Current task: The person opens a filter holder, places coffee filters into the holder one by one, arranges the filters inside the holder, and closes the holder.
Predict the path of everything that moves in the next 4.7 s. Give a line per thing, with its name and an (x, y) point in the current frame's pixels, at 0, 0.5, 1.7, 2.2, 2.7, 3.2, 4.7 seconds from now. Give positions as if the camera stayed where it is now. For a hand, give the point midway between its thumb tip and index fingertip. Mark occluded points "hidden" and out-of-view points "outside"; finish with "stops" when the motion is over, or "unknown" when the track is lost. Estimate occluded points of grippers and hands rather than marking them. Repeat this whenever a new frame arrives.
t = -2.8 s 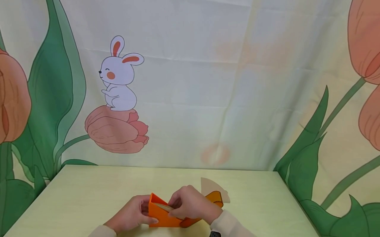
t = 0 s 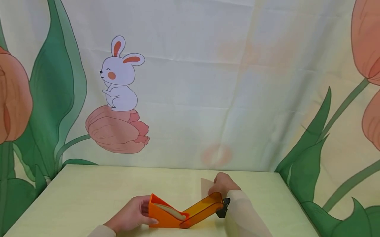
brown paper coffee filter: (210, 188) (209, 187) (212, 183) (215, 180) (212, 174) (200, 175) (174, 199)
right hand: (205, 181) (205, 181) (208, 177) (209, 172) (207, 168) (196, 169) (173, 191)

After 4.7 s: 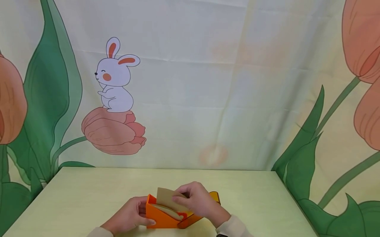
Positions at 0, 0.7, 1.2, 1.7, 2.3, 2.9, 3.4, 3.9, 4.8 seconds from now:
brown paper coffee filter: (171, 199) (166, 203) (164, 206) (164, 208) (163, 209) (164, 209) stops
right hand: (170, 191) (165, 197) (162, 201) (161, 205) (159, 204) (159, 205) (168, 197) (190, 188) (204, 190)

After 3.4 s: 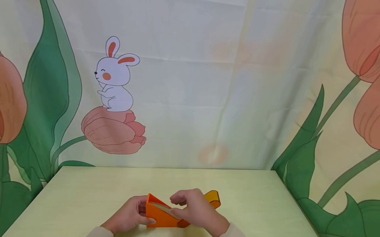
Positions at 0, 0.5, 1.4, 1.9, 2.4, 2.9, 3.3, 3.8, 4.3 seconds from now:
right hand: (167, 196) (190, 187) (204, 190) (203, 190) (196, 186) (182, 184) (168, 185) (157, 188) (155, 190)

